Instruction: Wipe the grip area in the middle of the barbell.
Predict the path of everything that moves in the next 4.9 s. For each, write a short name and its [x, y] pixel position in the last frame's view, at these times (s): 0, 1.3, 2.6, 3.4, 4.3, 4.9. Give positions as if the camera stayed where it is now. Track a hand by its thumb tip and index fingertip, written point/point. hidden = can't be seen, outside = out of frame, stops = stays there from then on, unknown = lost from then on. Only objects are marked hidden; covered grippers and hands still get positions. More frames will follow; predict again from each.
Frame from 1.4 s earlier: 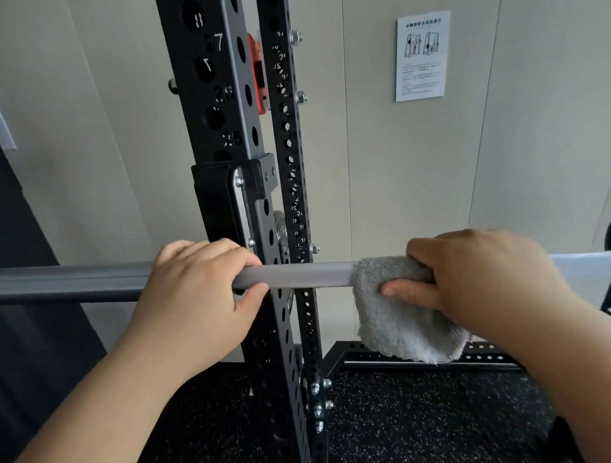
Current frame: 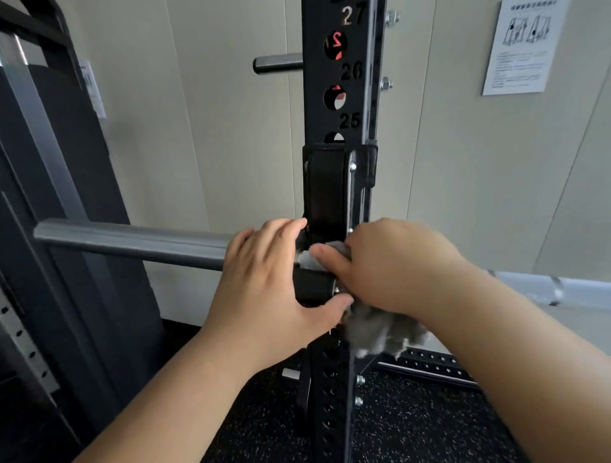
grey cleaning cloth: [374, 320] [421, 319] [551, 340] [521, 334] [493, 308] [523, 336]
silver barbell: [320, 260] [320, 260] [320, 260] [320, 260] [476, 280] [514, 288]
left hand: [347, 292]/[306, 222] [383, 279]/[367, 262] [391, 283]/[370, 268] [517, 266]/[466, 284] [470, 260]/[435, 272] [513, 261]/[489, 291]
right hand: [311, 244]/[363, 268] [398, 286]/[456, 280] [544, 312]/[605, 303] [536, 296]/[552, 291] [531, 269]/[542, 293] [557, 273]/[559, 288]

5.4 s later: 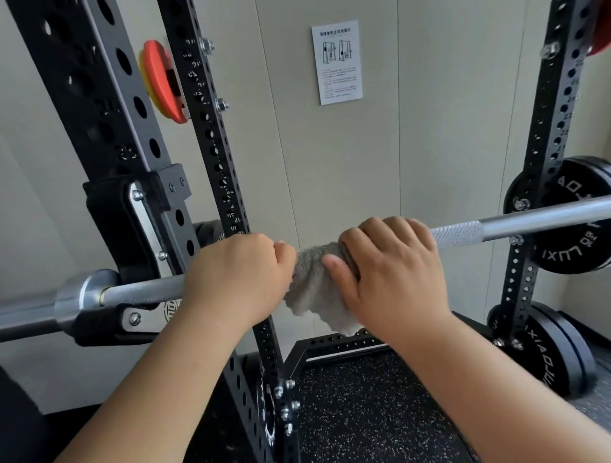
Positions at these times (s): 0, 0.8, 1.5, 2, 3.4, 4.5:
grey cleaning cloth: [317, 286] [386, 273] [373, 263] [385, 264] [321, 261] [356, 268]
silver barbell: [305, 264] [348, 255] [345, 255] [330, 257] [253, 272] [318, 259]
left hand: [275, 232]/[260, 269] [318, 235]/[301, 269] [315, 226]/[296, 261] [340, 236]/[309, 264] [193, 283]/[185, 287] [293, 248]/[289, 264]
right hand: [331, 247]/[355, 254] [403, 226]/[410, 238] [393, 215]/[401, 246] [402, 212]/[411, 242] [308, 263]/[323, 256] [349, 264]/[344, 246]

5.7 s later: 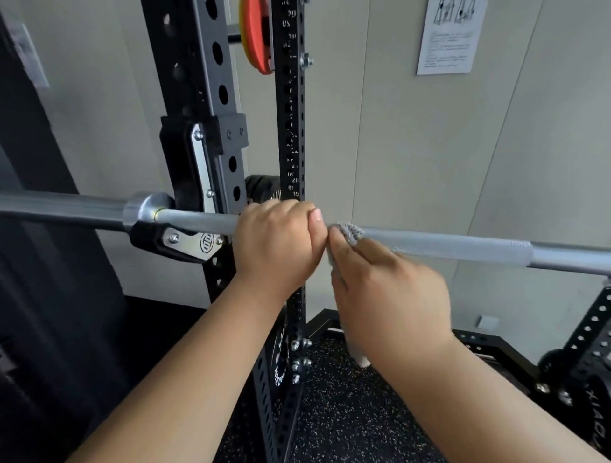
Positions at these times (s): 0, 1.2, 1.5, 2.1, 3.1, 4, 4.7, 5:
grey cleaning cloth: [342, 272] [360, 292] [364, 284] [380, 272] [413, 316] [441, 305] [443, 286] [442, 277]
silver barbell: [325, 235] [336, 234] [344, 235] [354, 237] [374, 239] [398, 240] [410, 241] [412, 241]
left hand: [308, 205]/[304, 230] [312, 203]/[300, 238] [333, 193]/[299, 224] [316, 209]/[304, 237] [341, 210]/[329, 238] [374, 217]/[343, 244] [378, 215]/[351, 239] [383, 213]/[353, 240]
right hand: [351, 276]/[341, 238] [363, 241]/[362, 237] [368, 241]/[362, 230] [379, 254]/[384, 227] [424, 263]/[429, 226] [463, 252]/[459, 220] [450, 268]/[445, 228] [442, 267]/[441, 225]

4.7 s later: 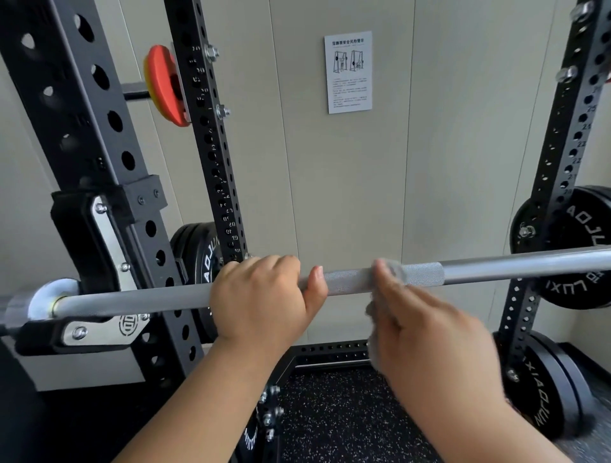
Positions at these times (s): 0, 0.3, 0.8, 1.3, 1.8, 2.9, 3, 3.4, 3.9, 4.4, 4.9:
grey cleaning cloth: [379, 320] [376, 311] [404, 336] [421, 340] [402, 351] [381, 345] [394, 347] [413, 311] [396, 357] [374, 339] [395, 348]
silver barbell: [341, 282] [343, 282] [356, 281] [385, 277] [375, 279] [351, 281] [348, 281] [339, 282] [335, 282] [331, 283] [317, 283]
left hand: [308, 262]/[285, 290] [311, 260]/[288, 292] [320, 264]/[300, 298] [357, 252]/[328, 286] [352, 249]/[322, 292] [329, 295]/[303, 274] [310, 303]/[279, 275] [301, 282]/[263, 295] [311, 293]/[280, 284] [319, 276]/[267, 292] [322, 294]/[268, 292]
right hand: [381, 301]/[369, 263] [374, 300]/[365, 261] [412, 289]/[400, 254] [422, 291]/[418, 255] [401, 317]/[394, 273] [385, 304]/[387, 264] [407, 297]/[404, 261] [424, 286]/[427, 251] [408, 294]/[406, 258] [390, 301]/[386, 264] [415, 289]/[417, 254]

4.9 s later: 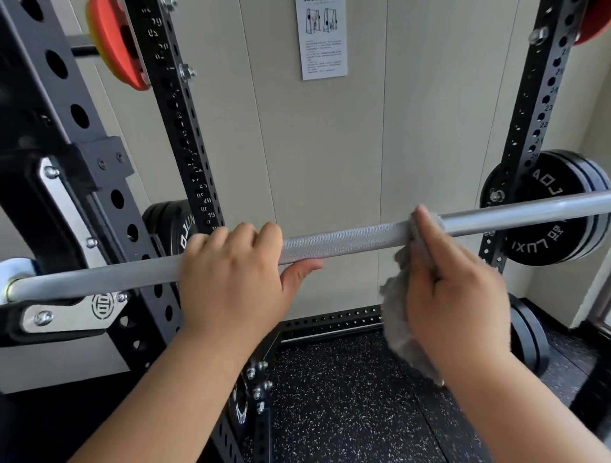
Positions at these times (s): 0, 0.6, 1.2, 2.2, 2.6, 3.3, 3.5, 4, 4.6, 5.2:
grey cleaning cloth: [399, 305] [382, 318] [340, 318] [265, 330] [213, 336] [214, 338] [242, 307] [228, 334] [228, 339] [261, 333]
silver barbell: [315, 246] [305, 248] [307, 248] [242, 257] [191, 265] [183, 267] [205, 263] [209, 261] [200, 261] [200, 263]
left hand: [321, 256]/[262, 260] [283, 261]/[249, 250] [279, 257]/[235, 268] [211, 273]/[202, 257] [165, 286]/[150, 262] [176, 271]/[161, 280] [198, 291]/[174, 261] [183, 260]/[166, 270] [212, 266]/[170, 270] [199, 264]/[171, 257]
right hand: [418, 245]/[418, 208] [402, 254]/[405, 216] [357, 264]/[357, 221] [268, 275]/[266, 228] [219, 293]/[212, 242] [219, 292]/[214, 241] [247, 276]/[250, 237] [233, 283]/[228, 242] [231, 287]/[224, 241] [238, 276]/[224, 254]

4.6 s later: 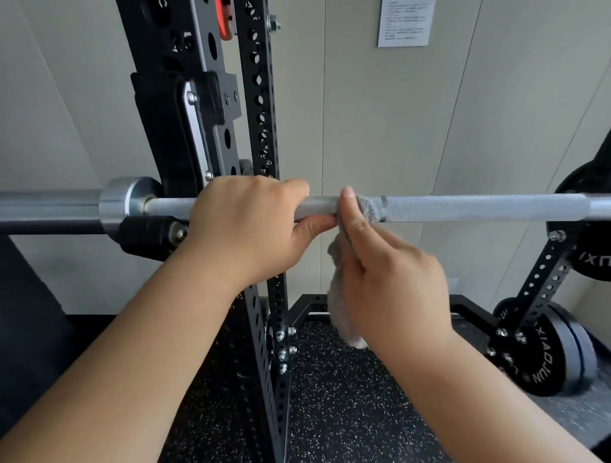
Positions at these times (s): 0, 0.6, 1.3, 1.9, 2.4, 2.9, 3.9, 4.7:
grey cleaning cloth: [341, 286] [379, 285] [438, 247] [454, 205] [426, 204] [450, 197] [416, 199] [333, 194]
silver barbell: [320, 207] [313, 210] [324, 208] [337, 210] [322, 211] [329, 211] [290, 211] [247, 212]
left hand: [338, 212]/[283, 212] [318, 209]/[281, 201] [323, 204]/[281, 206] [311, 180]/[277, 222] [288, 179]/[287, 204] [292, 167]/[278, 212] [244, 176]/[242, 194] [157, 189]/[191, 196]
right hand: [350, 237]/[346, 190] [361, 226]/[347, 203] [380, 205]/[370, 206] [387, 217]/[376, 213] [352, 215]/[350, 208] [383, 218]/[381, 214] [340, 219]/[338, 217] [274, 184]/[273, 185]

